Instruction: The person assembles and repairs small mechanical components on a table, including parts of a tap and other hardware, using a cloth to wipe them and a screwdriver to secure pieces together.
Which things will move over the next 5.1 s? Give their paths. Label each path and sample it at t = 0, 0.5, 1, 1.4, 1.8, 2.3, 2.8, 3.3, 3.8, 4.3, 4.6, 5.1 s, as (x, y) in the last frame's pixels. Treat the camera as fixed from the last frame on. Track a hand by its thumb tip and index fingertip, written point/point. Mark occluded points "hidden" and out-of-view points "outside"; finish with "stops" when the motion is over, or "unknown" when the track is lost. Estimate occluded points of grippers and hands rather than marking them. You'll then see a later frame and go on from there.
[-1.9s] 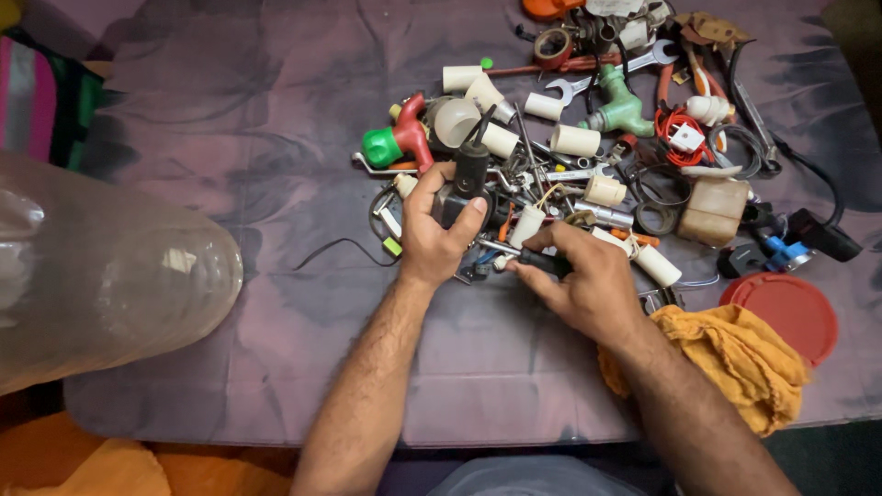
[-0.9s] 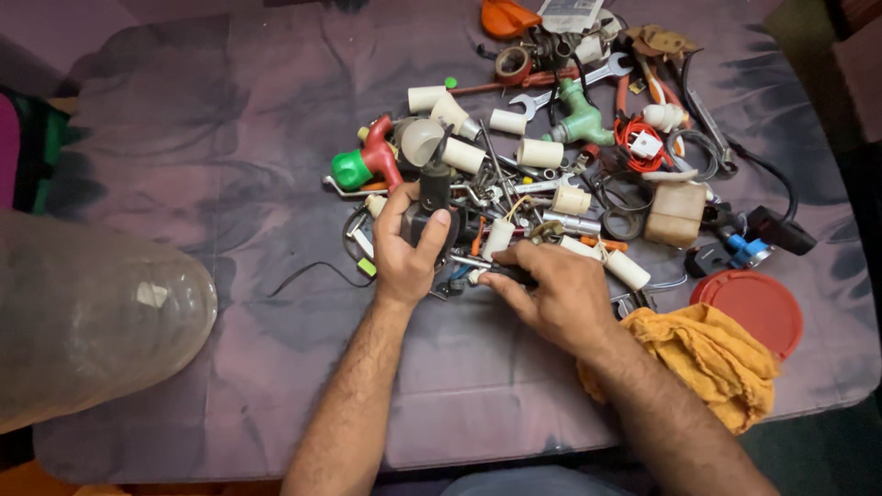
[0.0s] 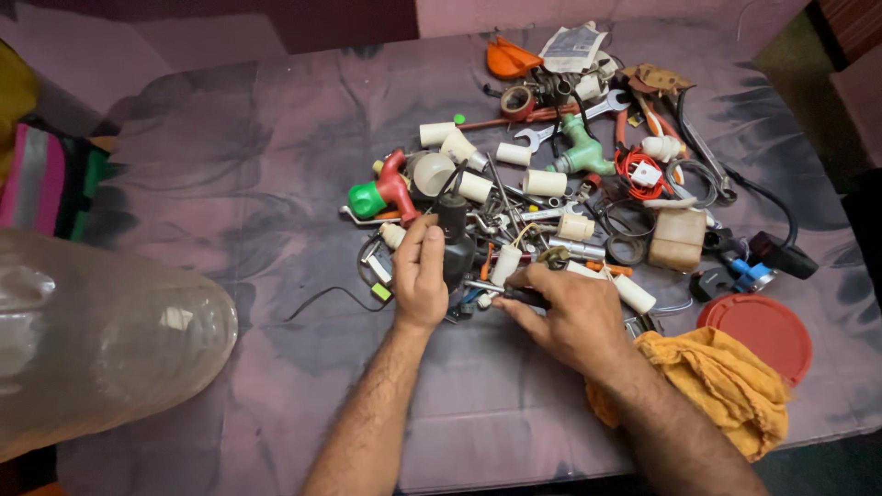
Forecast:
black-handled screwdriver: (514, 293) (513, 294) (514, 294) (508, 295) (507, 297) (506, 298) (508, 298) (505, 296) (502, 297) (502, 303) (485, 304) (499, 306)
left hand: (434, 231)/(452, 222) (446, 233)/(456, 227) (415, 236)/(455, 222) (404, 236)/(446, 218) (417, 239)/(445, 220) (428, 240)/(445, 220) (443, 244)/(452, 224) (436, 242)/(449, 223) (431, 242)/(444, 223) (439, 242)/(447, 226) (433, 238)/(444, 240) (440, 239)/(448, 231)
right hand: (499, 307)/(516, 284) (502, 307)/(516, 285) (502, 305)/(512, 284) (499, 308)/(508, 284) (499, 311)/(511, 286) (492, 311)/(505, 283) (495, 308)/(511, 287) (494, 308)/(507, 286) (491, 309)/(504, 287) (488, 309)/(489, 287) (482, 319)/(475, 291) (484, 317)/(474, 296)

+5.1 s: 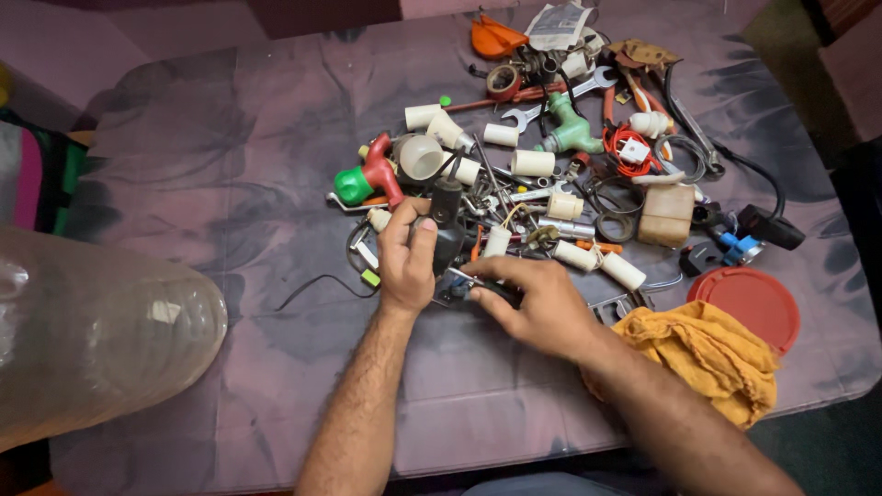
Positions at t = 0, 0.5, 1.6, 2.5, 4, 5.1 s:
black indicator lamp with clear lens and wires: (442, 238) (447, 239) (453, 240) (451, 241) (508, 223) (499, 240)
black-handled screwdriver: (491, 287) (482, 287) (485, 289) (483, 287) (564, 231) (544, 238)
left hand: (430, 221)/(438, 212) (432, 223)/(444, 218) (438, 226)/(446, 222) (439, 229)/(449, 223) (500, 252)/(492, 201) (489, 257)/(497, 203)
right hand: (476, 298)/(466, 277) (479, 290)/(461, 286) (475, 296)/(460, 292) (477, 291)/(458, 293) (516, 256)/(547, 231) (522, 259)/(520, 214)

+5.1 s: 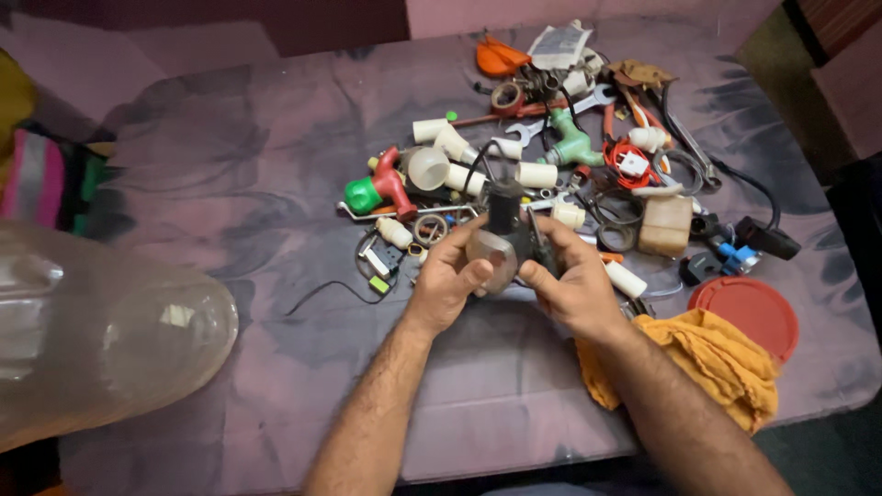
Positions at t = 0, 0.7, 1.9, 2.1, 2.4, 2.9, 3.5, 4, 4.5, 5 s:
black indicator lamp with clear lens and wires: (498, 248) (487, 236) (477, 237) (477, 236) (488, 243) (497, 234) (405, 222) (450, 234) stops
black-handled screwdriver: (540, 245) (553, 262) (552, 250) (551, 248) (543, 243) (540, 249) (516, 303) (529, 247) stops
left hand: (487, 264)/(495, 214) (499, 258)/(478, 196) (505, 258)/(474, 201) (506, 253)/(456, 201) (511, 260)/(466, 216) (505, 261)/(486, 208) (371, 226)/(394, 171) (426, 215)/(459, 199) (436, 217)/(461, 199) (439, 220)/(458, 199)
right hand: (519, 266)/(517, 223) (533, 259)/(534, 233) (527, 250)/(546, 218) (527, 249)/(543, 218) (541, 242)/(532, 226) (529, 257)/(529, 224) (506, 322)/(478, 296) (524, 255)/(529, 231) stops

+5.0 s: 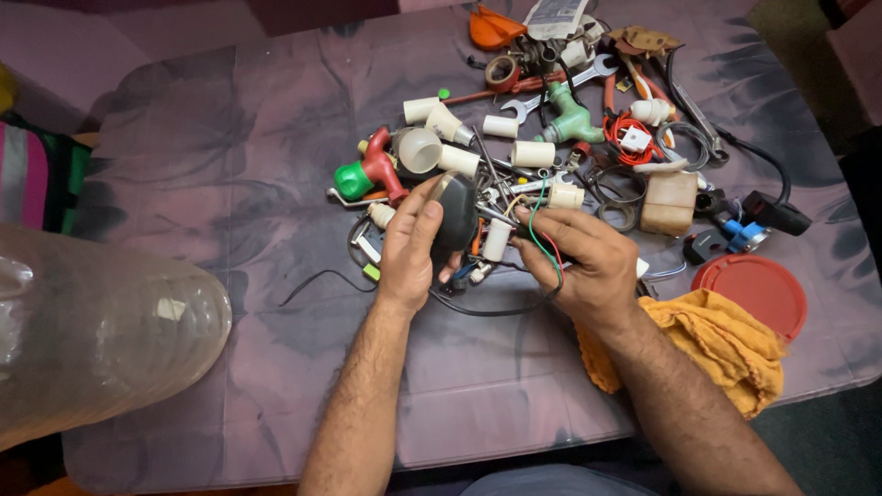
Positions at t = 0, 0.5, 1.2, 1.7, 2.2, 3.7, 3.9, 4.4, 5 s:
black indicator lamp with clear lens and wires: (452, 216) (450, 217) (450, 218) (455, 217) (415, 197) (468, 208) (478, 213) (476, 242) (482, 250)
black-handled screwdriver: (528, 231) (525, 233) (513, 230) (518, 232) (556, 224) (547, 223) (546, 222) (530, 235) (526, 241)
left hand: (435, 203)/(455, 180) (433, 203)/(453, 179) (453, 215)/(452, 180) (456, 214)/(455, 183) (388, 184)/(431, 168) (454, 223)/(468, 174) (470, 230)/(471, 181) (484, 261)/(479, 181) (485, 258)/(490, 200)
right hand: (520, 242)/(525, 211) (519, 243)/(523, 211) (515, 247)/(502, 211) (514, 248)/(506, 213) (536, 224)/(539, 210) (519, 233)/(533, 200) (521, 230)/(524, 199) (514, 245)/(513, 209) (511, 248)/(509, 221)

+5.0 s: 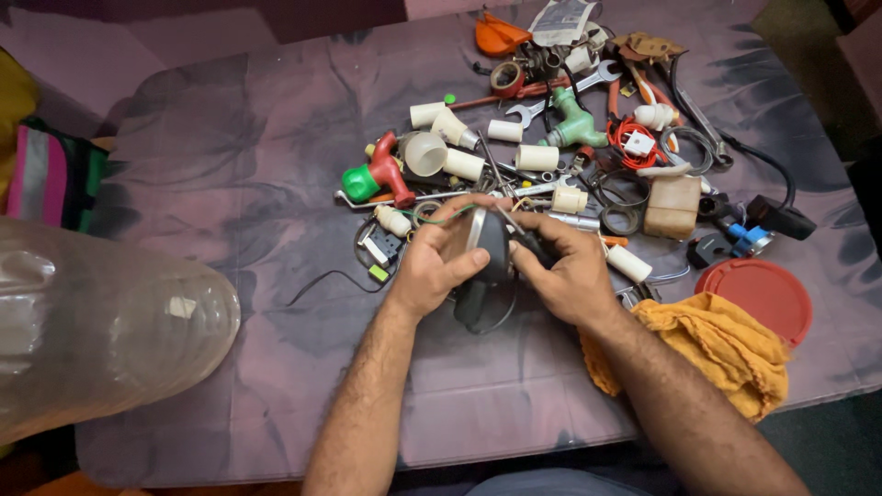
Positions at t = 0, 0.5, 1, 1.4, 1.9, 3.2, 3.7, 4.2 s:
black indicator lamp with clear lens and wires: (484, 248) (431, 176) outside outside (89, 335) (131, 344) (189, 233) hidden
black-handled screwdriver: (528, 240) (537, 238) (472, 238) (477, 243) (486, 239) stops
large clear plastic jar: (95, 327) (95, 327) (95, 327) (95, 327) (95, 327) outside (98, 218) hidden
left hand: (486, 255)/(492, 199) (435, 224)/(360, 149) outside outside outside outside (30, 157)/(19, 163) unknown
right hand: (514, 247)/(511, 220) (520, 248)/(519, 229) (458, 247)/(457, 225) (463, 251)/(463, 232) (467, 247)/(468, 228) stops

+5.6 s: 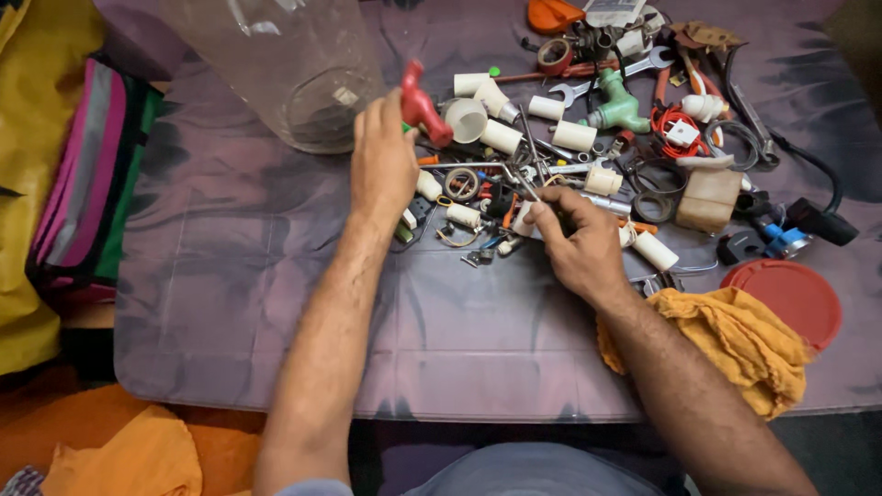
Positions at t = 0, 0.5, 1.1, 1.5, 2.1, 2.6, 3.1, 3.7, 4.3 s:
black-handled screwdriver: (547, 208) (556, 197) (559, 202) (551, 199) (507, 229) (500, 244) (496, 232) (483, 237) (484, 237)
red plastic tap with green knob: (416, 110) (473, 166) (475, 174) (478, 174) (466, 171) (467, 166) (420, 153) (428, 151) (471, 164)
left hand: (418, 136)/(402, 96) (453, 160)/(487, 148) (456, 172)/(480, 155) (470, 179)/(483, 160) (456, 173)/(471, 156) (470, 168)/(463, 145) (447, 157)/(396, 143) (457, 158)/(402, 141) (475, 176)/(461, 142)
right hand: (536, 207)/(532, 199) (549, 199)/(542, 195) (543, 207)/(537, 192) (538, 207)/(535, 186) (508, 240)/(515, 218) (607, 162)/(604, 144) (633, 175)/(629, 160) (629, 172)/(628, 158) (636, 150)/(646, 136)

